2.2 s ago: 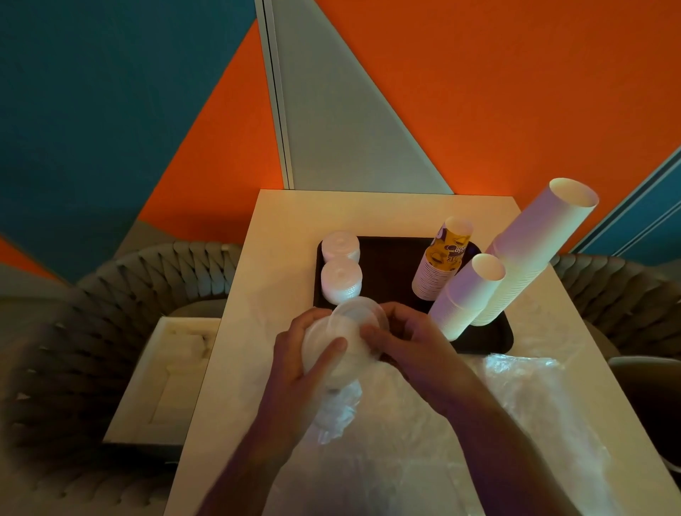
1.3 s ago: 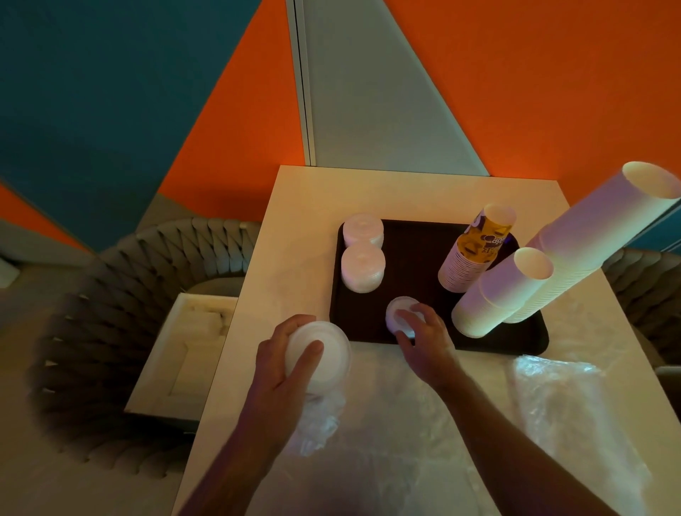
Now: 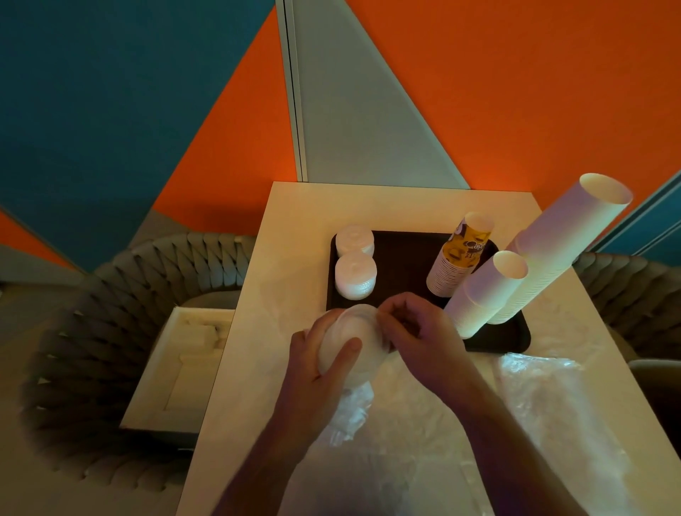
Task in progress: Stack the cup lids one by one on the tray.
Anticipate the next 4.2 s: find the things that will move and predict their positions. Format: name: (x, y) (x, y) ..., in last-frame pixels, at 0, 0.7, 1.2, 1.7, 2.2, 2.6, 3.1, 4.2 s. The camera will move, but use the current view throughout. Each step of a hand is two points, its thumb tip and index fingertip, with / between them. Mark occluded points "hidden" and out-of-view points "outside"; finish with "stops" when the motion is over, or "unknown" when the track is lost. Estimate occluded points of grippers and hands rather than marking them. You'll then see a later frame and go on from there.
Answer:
clear plastic wrapping bag: (349, 413) (336, 409) (324, 413) (337, 415) (347, 422) (351, 421) (340, 416) (329, 415)
bundle of white cup lids: (345, 349) (331, 350) (319, 354) (330, 354) (343, 362) (344, 362) (336, 358) (323, 354)
white plastic cup lid: (360, 335) (409, 288) (396, 318) (397, 313) (397, 313) (397, 313) (397, 313) hidden
white plastic cup lid: hidden hidden hidden hidden (346, 359) (361, 344) (408, 295) (396, 311)
left hand: (356, 335)/(343, 310) (343, 348)/(329, 313) (329, 352)/(314, 318) (345, 349)/(328, 318) (358, 356)/(343, 321) (366, 348)/(349, 319) (353, 350)/(340, 322) (334, 350)/(324, 316)
right hand: (380, 315)/(377, 318) (412, 289)/(401, 280) (393, 345)/(394, 318) (384, 320)/(378, 317) (368, 342)/(367, 340) (373, 335)/(372, 325) (415, 294)/(407, 292) (374, 322)/(369, 320)

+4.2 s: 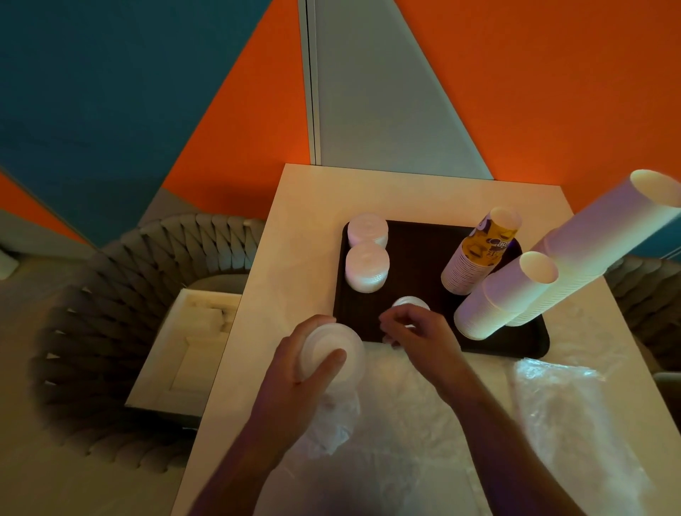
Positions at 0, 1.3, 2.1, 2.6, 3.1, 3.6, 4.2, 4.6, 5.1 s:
clear plastic wrapping bag: (334, 423) (354, 422) (330, 418) (340, 426) (359, 436) (366, 435) (334, 428) (336, 427) (357, 431)
bundle of white cup lids: (331, 356) (353, 355) (326, 352) (340, 359) (358, 366) (361, 365) (329, 361) (330, 359) (349, 361)
white plastic cup lid: hidden hidden hidden hidden (372, 359) (388, 348) (410, 302) (409, 313) (422, 313)
left hand: (343, 352)/(333, 316) (376, 353)/(356, 313) (341, 349)/(325, 315) (356, 357)/(346, 318) (377, 365)/(364, 323) (380, 361)/(370, 325) (337, 353)/(334, 321) (341, 347)/(328, 315) (356, 353)/(353, 321)
right hand: (386, 320)/(381, 318) (413, 312)/(403, 310) (402, 334)/(406, 312) (371, 328)/(367, 326) (391, 336)/(390, 339) (385, 343)/(384, 334) (413, 315)/(407, 297) (402, 328)/(407, 307) (367, 339)/(364, 335)

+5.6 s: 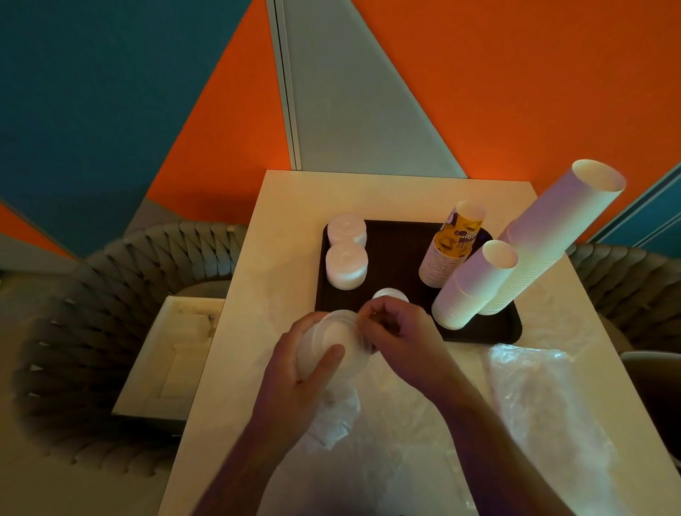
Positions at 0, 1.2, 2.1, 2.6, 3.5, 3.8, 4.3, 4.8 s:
clear plastic wrapping bag: (335, 416) (317, 397) (344, 396) (347, 400) (311, 402) (314, 401) (327, 407) (343, 413)
bundle of white cup lids: (328, 349) (304, 345) (330, 349) (333, 346) (292, 343) (296, 339) (311, 348) (330, 351)
white plastic cup lid: (343, 340) (389, 305) (389, 302) (389, 302) hidden hidden hidden hidden
white plastic cup lid: hidden hidden hidden (342, 350) (389, 302) stops
white plastic cup lid: hidden hidden hidden hidden hidden hidden (311, 347) (333, 349)
left hand: (342, 347)/(326, 311) (317, 350)/(292, 324) (345, 357)/(333, 315) (356, 356)/(334, 313) (305, 349)/(289, 308) (313, 345)/(293, 303) (329, 351)/(315, 313) (352, 349)/(330, 310)
right hand: (361, 320)/(355, 321) (386, 326)/(386, 300) (359, 330)/(358, 326) (349, 350)/(356, 334) (387, 327)/(388, 302) (387, 330)/(387, 304) (348, 319)/(339, 308) (348, 341)/(346, 315)

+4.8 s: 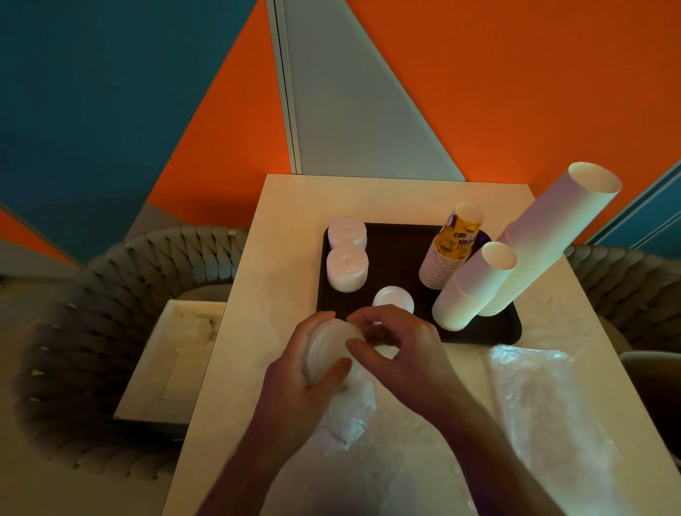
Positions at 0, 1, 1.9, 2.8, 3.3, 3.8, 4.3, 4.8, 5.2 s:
clear plastic wrapping bag: (347, 413) (351, 399) (346, 397) (368, 396) (361, 390) (339, 393) (327, 392) (304, 390) (296, 378)
stack of white cup lids: (393, 306) (393, 306) (393, 306) (393, 306) (393, 306) (393, 306) (386, 307) (389, 251) (381, 233)
white plastic cup lid: (336, 349) (398, 285) (387, 302) (396, 293) (396, 293) hidden hidden hidden hidden
white plastic cup lid: hidden (330, 340) (326, 338) (369, 328) (388, 320) (400, 280) (388, 300) (391, 245) (383, 225)
left hand: (355, 349)/(333, 310) (346, 341)/(329, 306) (342, 337)/(322, 301) (363, 336)/(361, 328) (367, 341)/(370, 325) (332, 348)/(339, 338) (319, 347)/(326, 336) (297, 356)/(303, 344) (285, 351)/(290, 340)
right hand: (351, 342)/(348, 316) (408, 294)/(394, 279) (386, 327)/(384, 298) (379, 318)/(372, 312) (395, 314)/(379, 302) (409, 290)/(397, 273) (388, 330)/(387, 304) (392, 277)/(390, 243) (389, 258)/(384, 223)

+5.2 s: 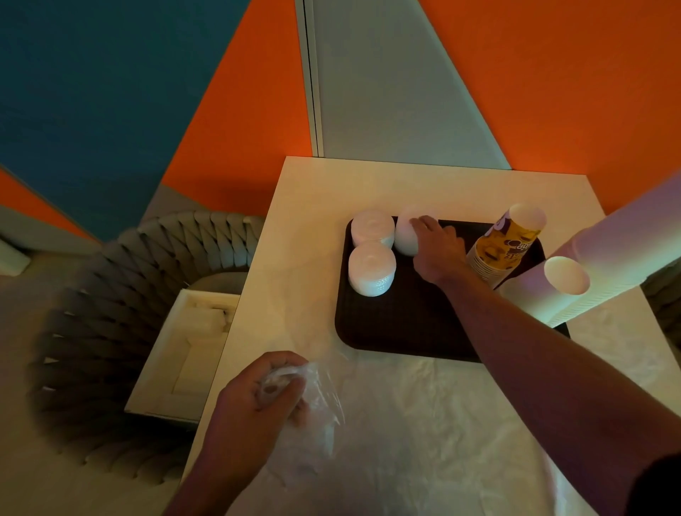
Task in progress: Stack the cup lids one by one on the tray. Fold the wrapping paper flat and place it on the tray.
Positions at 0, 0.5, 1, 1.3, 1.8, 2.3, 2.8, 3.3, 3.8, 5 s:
clear plastic wrapping bag: (310, 413) (299, 410) (320, 377) (312, 375) (361, 380) (441, 440) (452, 447) (491, 458) (468, 440) (389, 345)
left hand: (299, 378)/(305, 366) (295, 374)/(301, 355) (273, 359)/(271, 363) (270, 359)/(276, 344) (383, 439)/(352, 361) (385, 384)/(412, 406) (401, 386)/(430, 449) (370, 378)/(388, 370) (384, 366)/(413, 385) (387, 462)/(359, 379)
right hand: (420, 260)/(416, 219) (418, 254)/(413, 208) (358, 333)/(324, 345) (350, 401)/(335, 366) (375, 372)/(403, 336) (526, 370)/(556, 371) (498, 415)/(487, 388) (635, 390)/(606, 373) (543, 441)/(580, 420) (447, 422)/(489, 296)

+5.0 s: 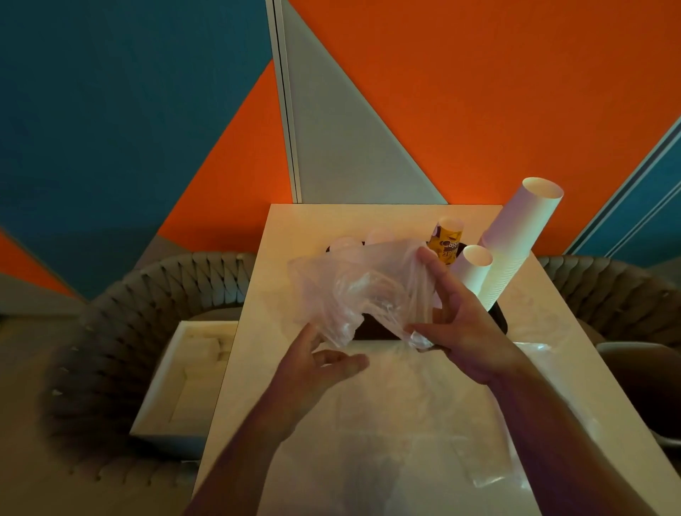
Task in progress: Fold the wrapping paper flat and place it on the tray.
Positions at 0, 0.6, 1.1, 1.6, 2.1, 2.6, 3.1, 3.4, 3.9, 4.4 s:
clear plastic wrapping bag: (364, 289) (374, 290) (395, 316) (393, 329) (395, 329) (400, 346) (399, 391) (388, 411) (387, 414) (386, 426)
left hand: (369, 356)/(347, 321) (271, 312)/(289, 326) (338, 348)/(339, 302) (321, 367)/(325, 306) (335, 373)/(327, 282) (341, 372)/(349, 304) (355, 437)/(334, 347) (355, 439)/(333, 363) (394, 433)/(393, 382) (328, 478)/(357, 378)
right hand: (405, 333)/(419, 253) (425, 341)/(433, 240) (451, 328)/(438, 270) (447, 342)/(452, 262) (455, 365)/(457, 278) (463, 396)/(451, 307) (455, 425)/(450, 335) (414, 421)/(407, 381) (402, 442)/(393, 384) (446, 478)/(404, 381)

